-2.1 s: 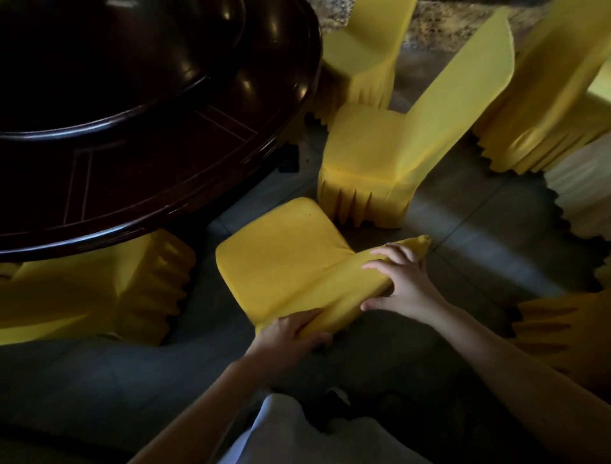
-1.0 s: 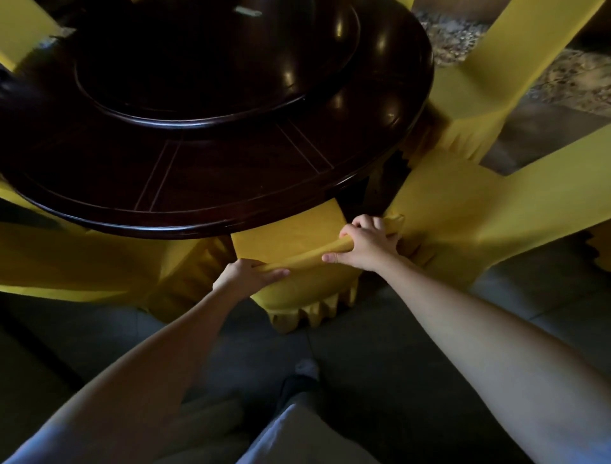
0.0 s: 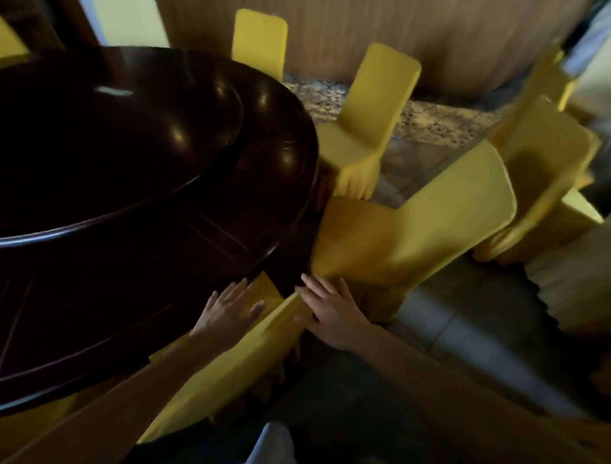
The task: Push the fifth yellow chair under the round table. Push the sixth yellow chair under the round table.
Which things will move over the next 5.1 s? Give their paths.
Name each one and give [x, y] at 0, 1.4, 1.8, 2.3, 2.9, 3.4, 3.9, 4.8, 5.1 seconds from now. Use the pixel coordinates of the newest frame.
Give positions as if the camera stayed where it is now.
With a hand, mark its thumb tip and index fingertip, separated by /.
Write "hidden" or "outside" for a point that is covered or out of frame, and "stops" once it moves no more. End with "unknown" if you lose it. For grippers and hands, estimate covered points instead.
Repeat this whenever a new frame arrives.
yellow covered chair: [401, 239] [401, 239] [401, 239] [401, 239] [403, 234] [401, 233] [388, 229] [351, 218] [340, 217]
left hand: [265, 302]/[254, 279] [552, 189]/[536, 172] [541, 152]/[525, 138] [503, 137]/[480, 128] [507, 184]/[482, 185] [512, 181]/[481, 191] [487, 181]/[456, 196] [420, 172]/[399, 185] [401, 170]/[383, 182]
right hand: [294, 312]/[296, 283] [561, 203]/[569, 185] [558, 164]/[561, 148] [505, 142]/[494, 130] [509, 160]/[482, 156] [495, 164]/[476, 162] [477, 165]/[456, 165] [421, 153]/[404, 155] [403, 150]/[388, 152]

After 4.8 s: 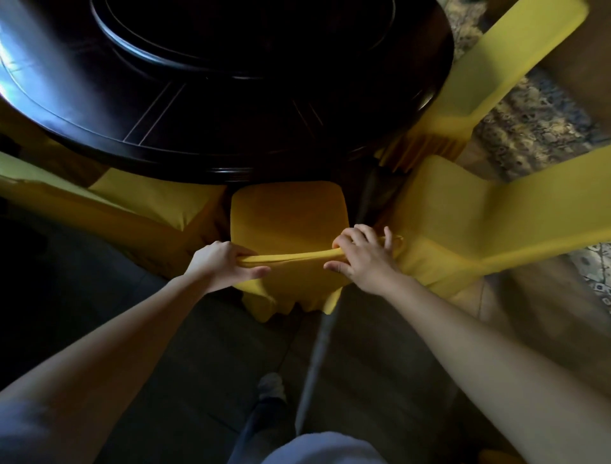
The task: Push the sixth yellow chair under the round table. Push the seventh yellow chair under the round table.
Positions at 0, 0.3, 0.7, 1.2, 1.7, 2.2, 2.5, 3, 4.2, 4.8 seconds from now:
yellow covered chair: [291, 254] [288, 242] [287, 241] [290, 241] [290, 242] [324, 239] stops
yellow covered chair: [482, 225] [482, 225] [482, 225] [482, 225] [482, 225] [482, 225] [482, 225] [482, 225] [482, 225] [499, 211]
left hand: [271, 266]/[257, 252] [268, 239]/[256, 229] [266, 239]/[256, 226] [267, 240]/[255, 229] [267, 241]/[256, 234] [363, 230]/[356, 200] [532, 230]/[530, 187] outside outside outside
right hand: [325, 260]/[334, 245] [319, 232]/[328, 221] [319, 233]/[328, 222] [320, 235]/[334, 219] [325, 243]/[337, 213] [389, 244]/[398, 212] [528, 247]/[536, 219] outside outside outside

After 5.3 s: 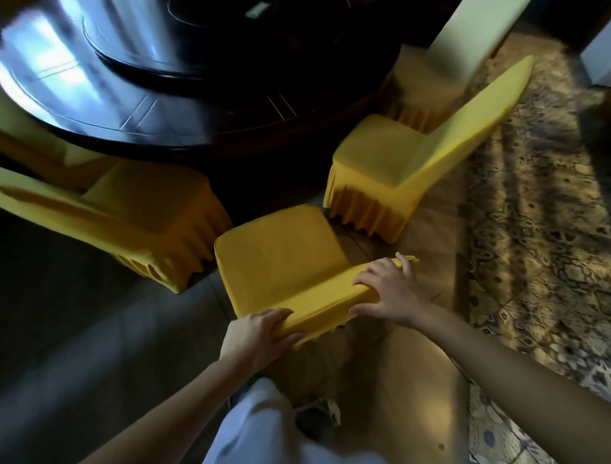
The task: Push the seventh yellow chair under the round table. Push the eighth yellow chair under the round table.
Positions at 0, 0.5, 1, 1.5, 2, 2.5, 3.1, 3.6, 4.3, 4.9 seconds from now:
yellow covered chair: [301, 287] [292, 271] [292, 229] [285, 198] [282, 187] [284, 187] [400, 121] stops
left hand: [305, 331]/[292, 305] [286, 291]/[273, 271] [278, 223]/[261, 217] [275, 176]/[258, 177] [269, 162]/[254, 165] [283, 151]/[276, 155] [438, 136]/[434, 111] [548, 113]/[541, 91] [556, 69]/[544, 49] [536, 52]/[507, 46]
right hand: [349, 307]/[351, 282] [330, 271]/[335, 252] [318, 211]/[326, 200] [310, 169]/[317, 160] [302, 158]/[312, 151] [310, 157]/[316, 146] [445, 146]/[458, 127] [553, 134]/[570, 116] [563, 77]/[568, 63] [532, 51]/[520, 43]

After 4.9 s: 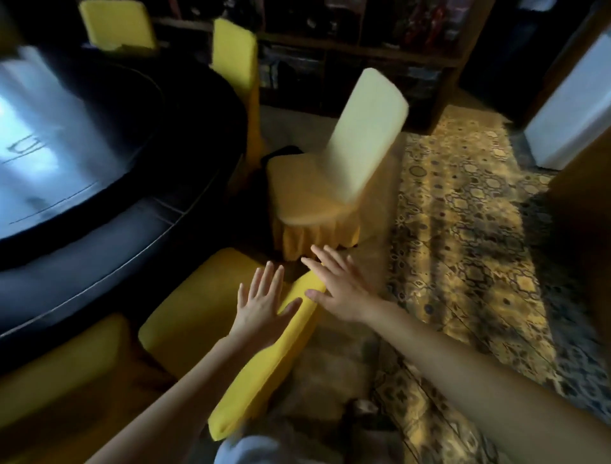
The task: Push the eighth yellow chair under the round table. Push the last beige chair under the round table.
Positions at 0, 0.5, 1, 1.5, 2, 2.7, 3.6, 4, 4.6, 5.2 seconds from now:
yellow covered chair: [239, 335] [247, 334] [247, 332] [232, 316] [222, 300] [222, 301] [218, 294] stops
left hand: [303, 296]/[279, 261] [296, 356]/[270, 349] [291, 347]/[262, 343] [262, 314]/[233, 311] [238, 281]/[214, 286] [226, 266]/[213, 284] [346, 152]/[321, 138] [416, 117]/[391, 108] [461, 93]/[443, 84] [456, 65]/[439, 61]
right hand: [304, 287]/[303, 256] [309, 320]/[301, 299] [305, 313]/[299, 295] [271, 282]/[274, 268] [247, 254]/[251, 243] [252, 252]/[249, 241] [345, 165]/[338, 147] [412, 130]/[408, 114] [457, 111]/[460, 95] [452, 78]/[452, 67]

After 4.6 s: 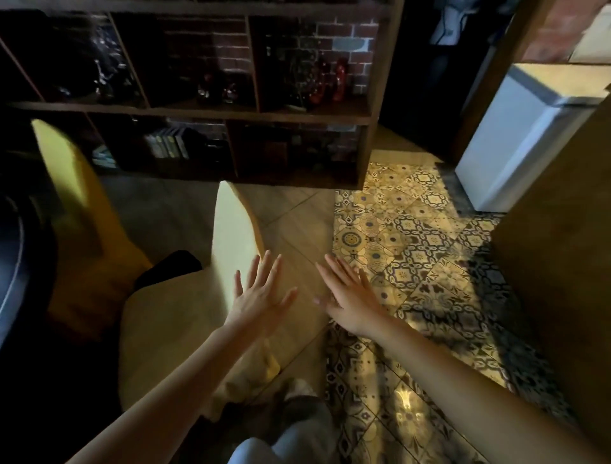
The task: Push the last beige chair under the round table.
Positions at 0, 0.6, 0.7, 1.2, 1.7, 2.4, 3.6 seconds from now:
beige covered chair: [205, 306] [205, 306] [205, 306] [205, 306] [212, 309] [176, 328] [121, 342]
left hand: [301, 287]/[282, 250] [314, 194]/[297, 178] [304, 189]/[284, 176] [250, 183]/[214, 195] [258, 223]/[244, 237] [196, 248]/[182, 271] [110, 274]/[93, 295]
right hand: [312, 297]/[317, 258] [318, 205]/[317, 183] [308, 200]/[306, 180] [244, 193]/[225, 182] [244, 210]/[227, 211] [187, 231]/[173, 232] [101, 248]/[88, 247]

